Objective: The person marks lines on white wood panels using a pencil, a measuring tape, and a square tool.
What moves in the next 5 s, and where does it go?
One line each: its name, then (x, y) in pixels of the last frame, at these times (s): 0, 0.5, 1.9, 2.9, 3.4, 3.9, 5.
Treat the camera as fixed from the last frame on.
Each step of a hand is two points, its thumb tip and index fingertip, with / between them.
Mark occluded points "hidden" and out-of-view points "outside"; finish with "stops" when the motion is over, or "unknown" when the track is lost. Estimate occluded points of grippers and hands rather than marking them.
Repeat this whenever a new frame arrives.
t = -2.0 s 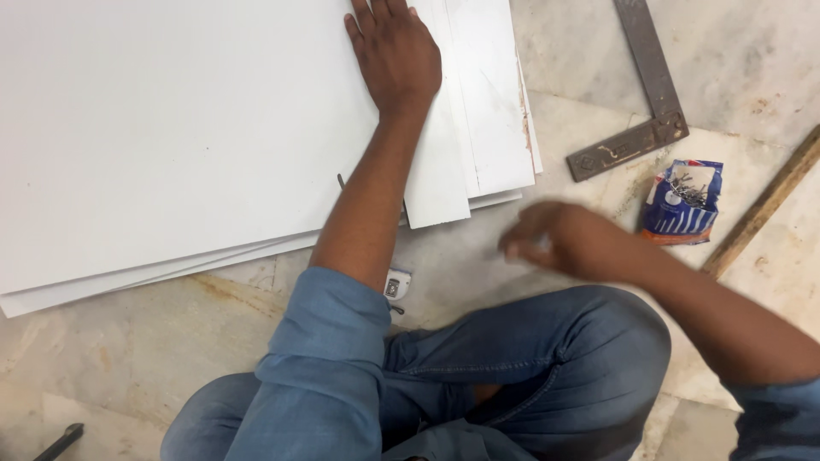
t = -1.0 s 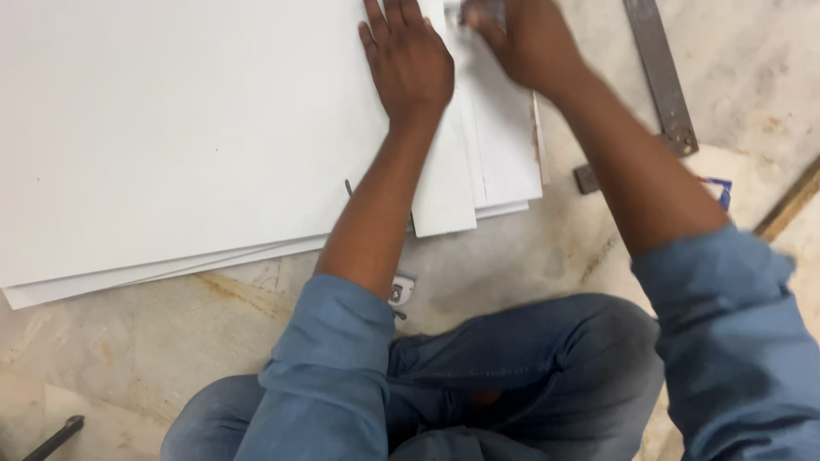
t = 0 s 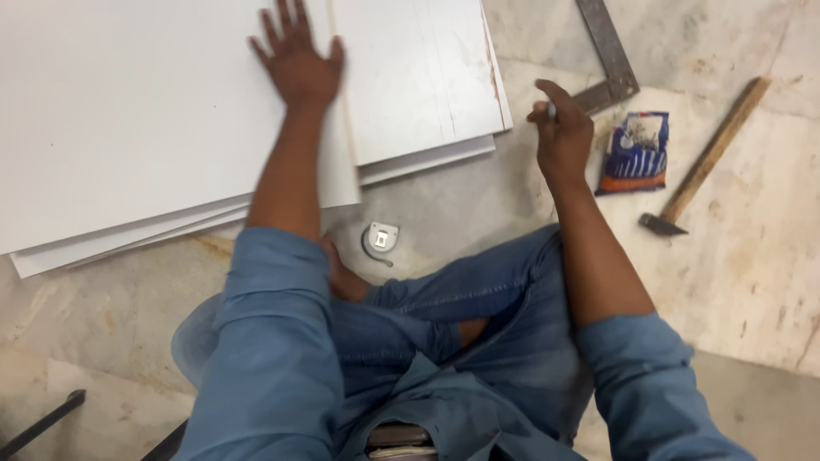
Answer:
narrow white wood strip: (329, 115) (224, 159) stops
blue-grey pencil: (550, 113) (527, 166) (514, 205) (521, 212) (524, 205) (530, 186) (530, 186)
left hand: (339, 43)/outside (353, 192)/(332, 148) outside unknown
right hand: (542, 103)/(543, 92) (518, 146)/(531, 156) (513, 164)/(529, 160) (519, 166)/(529, 166) (519, 162)/(531, 160) (671, 114)/(668, 110) (701, 98)/(704, 96)

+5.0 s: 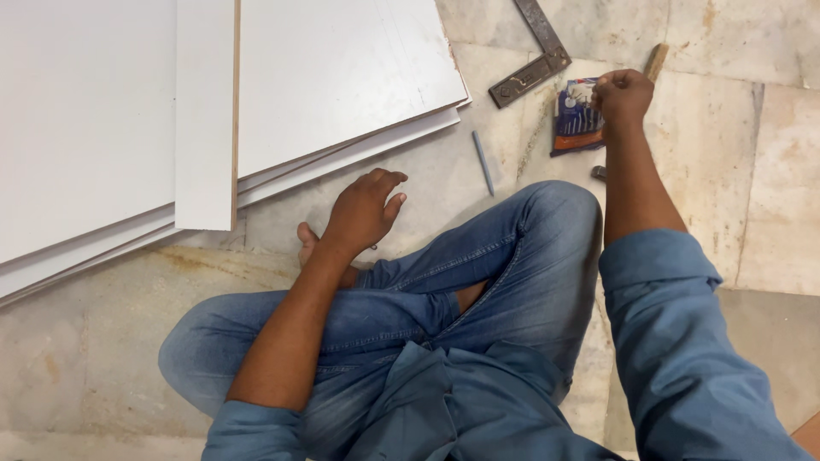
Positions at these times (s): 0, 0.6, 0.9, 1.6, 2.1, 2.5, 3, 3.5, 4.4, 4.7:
wooden-handled hammer: (652, 68) (652, 68) (652, 68) (652, 68) (652, 68) (652, 68) (652, 68) (652, 68) (652, 68) (654, 93)
small bunch of nails: (594, 92) (398, 105) (382, 108) (372, 106) (388, 110) stops
left hand: (403, 198)/(403, 182) (395, 120)/(389, 95) (401, 125)/(409, 123) (499, 317)/(510, 318) (470, 357)/(481, 357) (493, 438)/(505, 437) outside (485, 457)/(496, 457) (412, 122)/(413, 119) (387, 103)/(381, 100)
right hand: (597, 81)/(599, 79) (402, 98)/(403, 97) (384, 100)/(387, 96) (372, 96)/(376, 94) (388, 123)/(388, 111) (332, 258)/(324, 251) (307, 281)/(296, 278) (343, 232)/(332, 227) (643, 171)/(630, 161) (647, 170)/(637, 163)

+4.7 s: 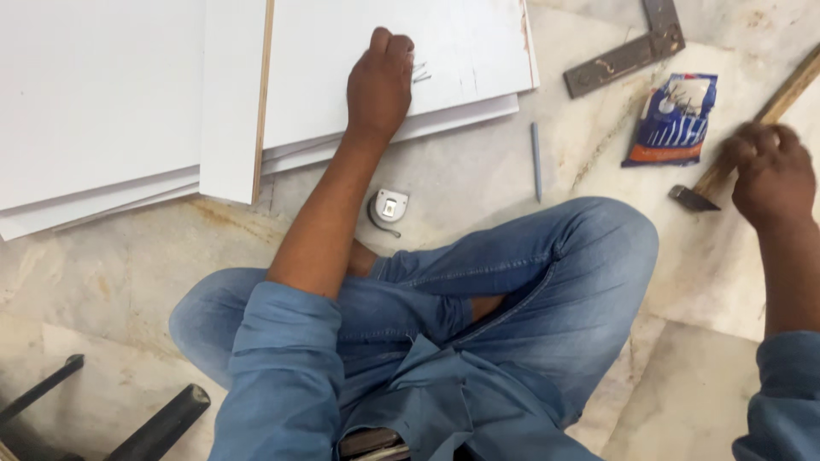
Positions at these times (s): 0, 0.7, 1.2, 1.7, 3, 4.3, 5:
wooden-handled hammer: (761, 125) (716, 230) (557, 207) (546, 197) (542, 204) (502, 145) (483, 142)
left hand: (414, 58)/(407, 55) (450, 57)/(453, 48) (475, 42)/(471, 39) (479, 46)/(472, 47) (480, 40)/(472, 38) stops
right hand: (752, 168)/(741, 157) (720, 238)/(711, 242) (562, 204)/(548, 179) (544, 222)/(540, 181) (543, 232)/(540, 185) (534, 196)/(556, 151) (532, 199)/(555, 149)

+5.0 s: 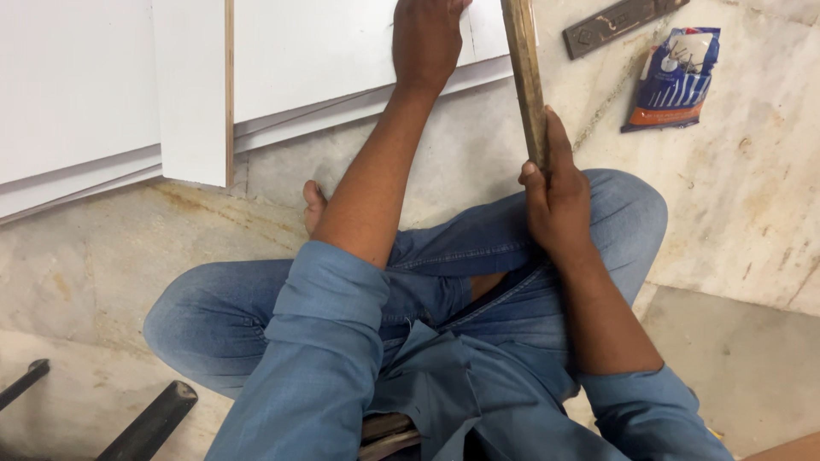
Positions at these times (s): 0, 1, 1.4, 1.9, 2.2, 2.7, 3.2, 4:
wooden-handled hammer: (529, 90) (522, 85) (522, 83) (529, 72) (516, 82) (520, 74) (529, 72) (534, 78)
left hand: outside outside outside (465, 2)/outside (463, 5)/(455, 2) (462, 7)/(454, 4) (460, 14)/(456, 12) (393, 30)/(385, 32)
right hand: (530, 165)/(553, 110) (526, 167)/(543, 112) (525, 167)/(543, 110) (531, 153)/(552, 92) (535, 155)/(542, 92) (535, 152)/(540, 87) (535, 152)/(552, 93) (534, 142)/(552, 85)

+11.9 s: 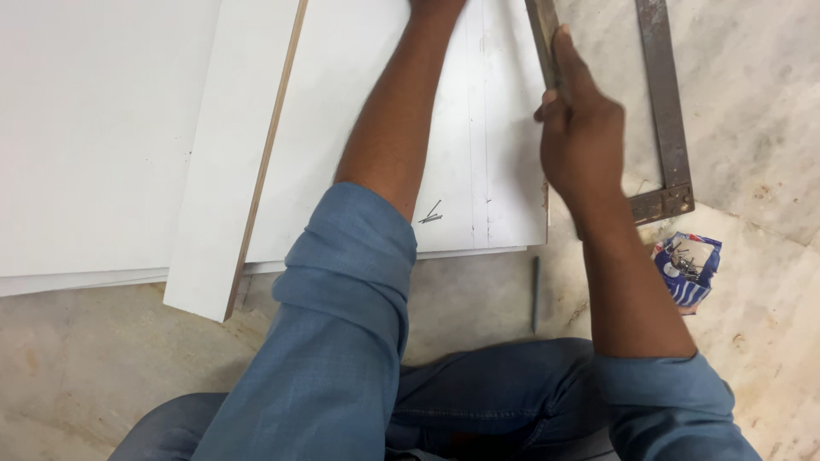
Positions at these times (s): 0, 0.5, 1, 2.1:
wooden-handled hammer: (548, 45) (545, 36) (551, 40) (614, 183)
right hand: (553, 98)/(562, 31) (547, 92)/(560, 27) (558, 88)/(563, 42) (585, 228)/(591, 222)

